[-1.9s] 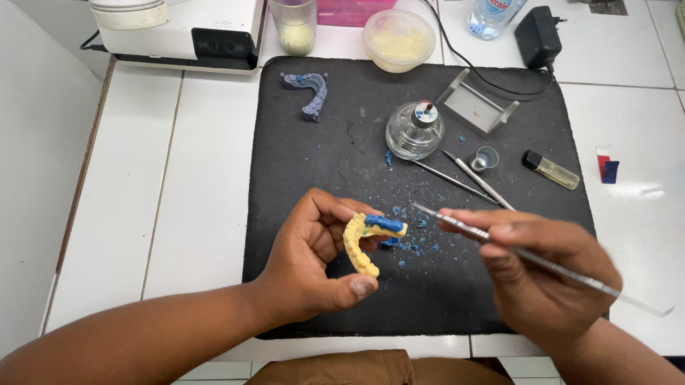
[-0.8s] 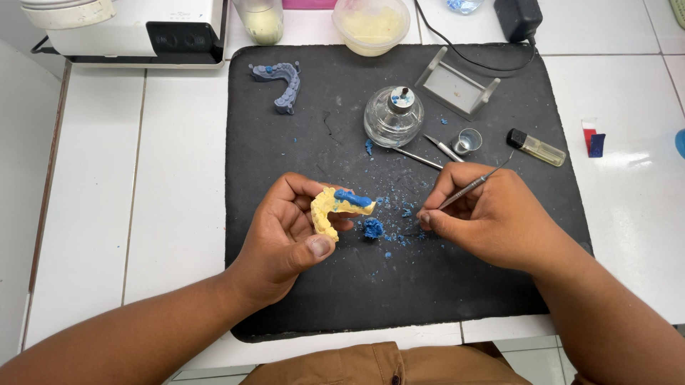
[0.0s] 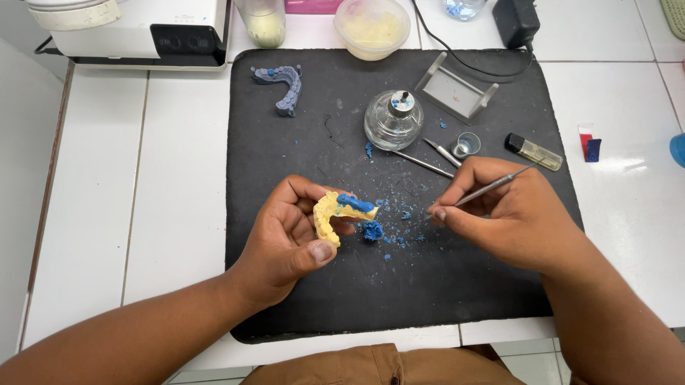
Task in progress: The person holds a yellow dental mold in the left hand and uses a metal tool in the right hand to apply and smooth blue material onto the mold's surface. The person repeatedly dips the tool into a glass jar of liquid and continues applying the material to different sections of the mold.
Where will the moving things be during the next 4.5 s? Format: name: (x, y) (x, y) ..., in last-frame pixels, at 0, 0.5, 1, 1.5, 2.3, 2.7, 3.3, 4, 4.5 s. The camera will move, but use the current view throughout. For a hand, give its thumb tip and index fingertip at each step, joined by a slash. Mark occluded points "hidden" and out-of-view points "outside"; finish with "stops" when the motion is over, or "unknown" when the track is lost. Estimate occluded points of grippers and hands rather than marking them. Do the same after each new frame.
yellow dental mold with blue wax: (326, 207) (325, 208) (325, 208) (323, 208) (329, 205) (325, 207) (331, 223) stops
double-ended metal wax tool: (482, 191) (494, 112) (484, 111) (491, 111) (494, 113) (490, 156) (467, 231) (467, 233) (471, 236)
left hand: (329, 243)/(328, 198) (330, 241)/(325, 198) (329, 242)/(326, 199) (329, 242)/(326, 199) (330, 239)/(333, 196) (334, 246)/(327, 200) (351, 274)/(328, 212) (351, 276)/(331, 214) (352, 280)/(332, 216)
right hand: (442, 213)/(449, 210) (455, 103)/(464, 93) (445, 102)/(450, 96) (450, 103)/(455, 95) (451, 105)/(457, 96) (455, 146)/(459, 146) (424, 227)/(429, 221) (425, 231)/(434, 224) (427, 232)/(434, 223)

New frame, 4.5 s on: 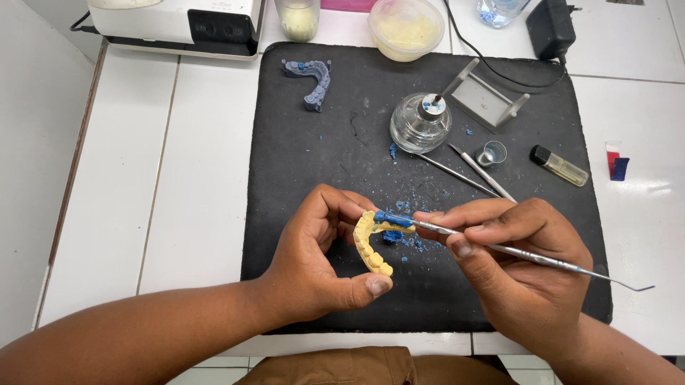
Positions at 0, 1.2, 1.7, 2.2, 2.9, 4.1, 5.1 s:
yellow dental mold with blue wax: (365, 228) (366, 230) (367, 229) (367, 229) (368, 244) (362, 224) (366, 226)
double-ended metal wax tool: (513, 251) (513, 257) (513, 260) (513, 261) (548, 251) (501, 187) (499, 189)
left hand: (383, 285)/(363, 218) (384, 288)/(364, 220) (385, 287)/(363, 219) (385, 287)/(365, 219) (387, 306)/(362, 232) (381, 281)/(356, 213) (382, 285)/(361, 217)
right hand: (465, 243)/(474, 235) (465, 248)/(473, 243) (462, 252)/(471, 247) (462, 255)/(473, 247) (508, 239)/(526, 224) (460, 197)/(471, 198) (459, 200)/(470, 199)

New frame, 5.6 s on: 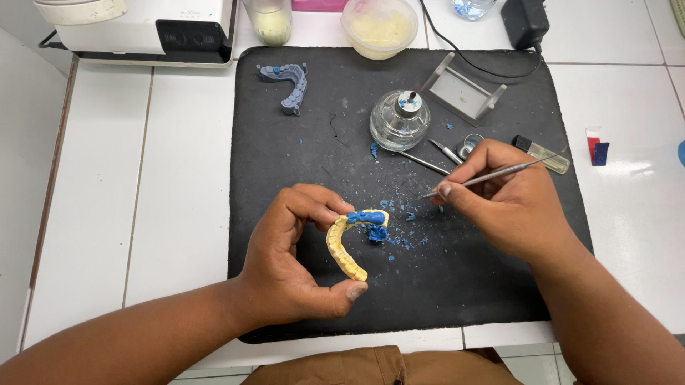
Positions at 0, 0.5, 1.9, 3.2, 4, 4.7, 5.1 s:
yellow dental mold with blue wax: (338, 230) (338, 229) (333, 223) (347, 240) stops
double-ended metal wax tool: (488, 176) (499, 115) (514, 168) (491, 257) (492, 260) (497, 262) (497, 264)
left hand: (357, 286)/(331, 221) (357, 286)/(331, 219) (355, 279)/(325, 213) (368, 303)/(340, 228) (369, 304)/(341, 230) stops
right hand: (444, 186)/(457, 186) (470, 104)/(475, 100) (477, 163)/(490, 154) (430, 251)/(445, 243) (430, 253)/(443, 246) stops

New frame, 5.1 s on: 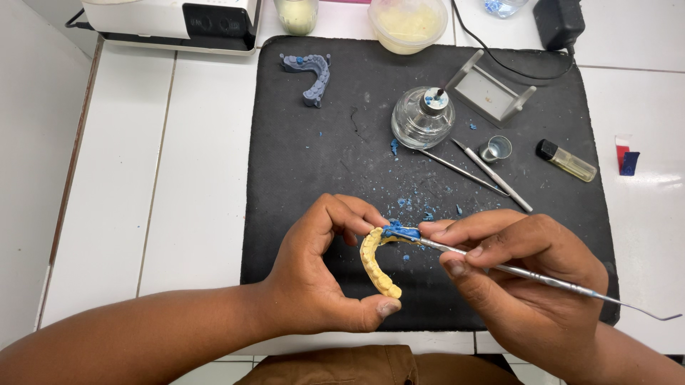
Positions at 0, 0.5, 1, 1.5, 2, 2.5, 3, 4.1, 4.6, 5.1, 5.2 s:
yellow dental mold with blue wax: (371, 242) (368, 244) (367, 246) (368, 237) (366, 235) (364, 232) (364, 230) (354, 217) (360, 228) stops
double-ended metal wax tool: (531, 275) (561, 239) (534, 178) (517, 182) (506, 188) (494, 197) (524, 181) (544, 147) (524, 246) (514, 255) (513, 257)
left hand: (390, 311)/(363, 231) (388, 307)/(361, 233) (383, 293)/(359, 242) (386, 289)/(361, 232) (383, 287)/(361, 228) (380, 286)/(361, 224) (379, 285)/(359, 223) (375, 270)/(349, 208) (377, 284)/(357, 217) (379, 290)/(358, 219) (380, 291)/(359, 221)
right hand: (458, 263)/(475, 254) (506, 228)/(527, 222) (474, 189)/(491, 187) (467, 195)/(484, 196) (454, 193)/(468, 194) (448, 205)/(463, 204) (467, 190)/(482, 191) (510, 134)/(520, 132) (471, 238)/(491, 231) (460, 242)/(482, 238) (458, 246)/(480, 239)

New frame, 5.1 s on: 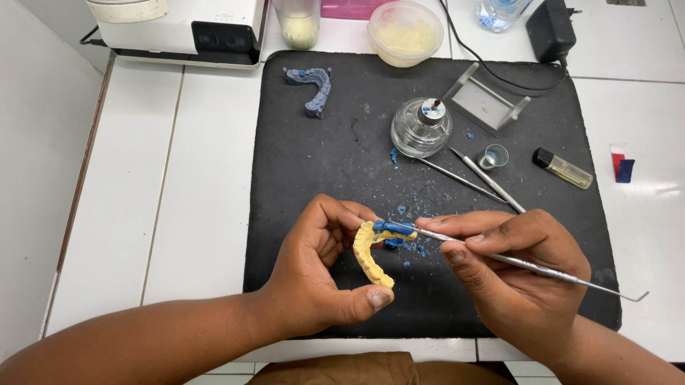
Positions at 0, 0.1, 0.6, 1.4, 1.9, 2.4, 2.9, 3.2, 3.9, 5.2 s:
yellow dental mold with blue wax: (364, 237) (365, 237) (365, 239) (369, 242) (370, 242) (372, 245) (373, 248) (371, 253) (359, 232) (364, 236)
double-ended metal wax tool: (511, 260) (510, 262) (513, 267) (520, 274) (526, 276) (528, 280) (535, 281) (534, 296) (512, 187) (501, 192)
left hand: (381, 294)/(361, 226) (383, 295)/(362, 228) (382, 298)/(362, 228) (386, 304)/(365, 231) (386, 308)/(365, 232) (389, 314)/(367, 235) (389, 317)/(367, 241) (387, 316)/(364, 247) (376, 288)/(354, 222) (381, 293)/(359, 225)
right hand: (460, 248)/(480, 243) (458, 251)/(478, 245) (458, 254)/(478, 248) (461, 256)/(484, 250) (464, 260)/(486, 251) (467, 263)/(486, 251) (475, 267)/(495, 252) (476, 285)/(500, 269) (463, 200)/(477, 203) (455, 196)/(465, 198)

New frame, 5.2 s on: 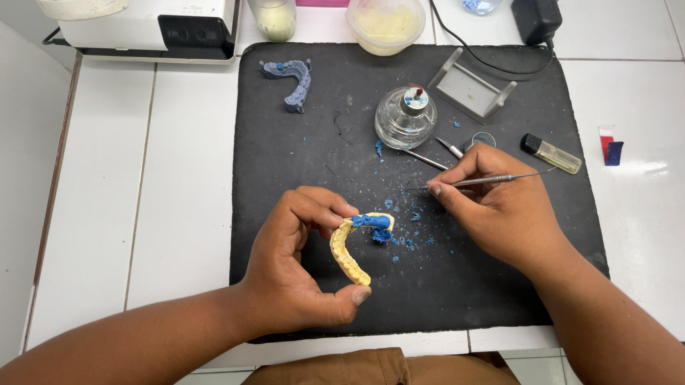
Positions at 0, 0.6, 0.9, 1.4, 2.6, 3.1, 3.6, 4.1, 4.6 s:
yellow dental mold with blue wax: (341, 233) (342, 234) (329, 209) (330, 214) (332, 214) (332, 216) (342, 236) (344, 239) (345, 244)
double-ended metal wax tool: (482, 181) (477, 180) (514, 163) (508, 123) (507, 123) (513, 125) (478, 217) (481, 237) (482, 246)
left hand: (361, 291)/(335, 223) (360, 288)/(336, 221) (349, 256)/(323, 202) (351, 263)/(325, 206) (350, 261)/(330, 207) (352, 266)/(329, 208) (361, 299)/(337, 226) (364, 307)/(335, 229) (367, 315)/(335, 232)
right hand: (436, 187)/(446, 188) (438, 189)/(451, 190) (462, 167)/(472, 169) (479, 109)/(485, 106) (477, 110)/(484, 106) (489, 111)/(491, 107) (451, 216)/(457, 207) (444, 238)/(459, 231) (441, 246)/(457, 238)

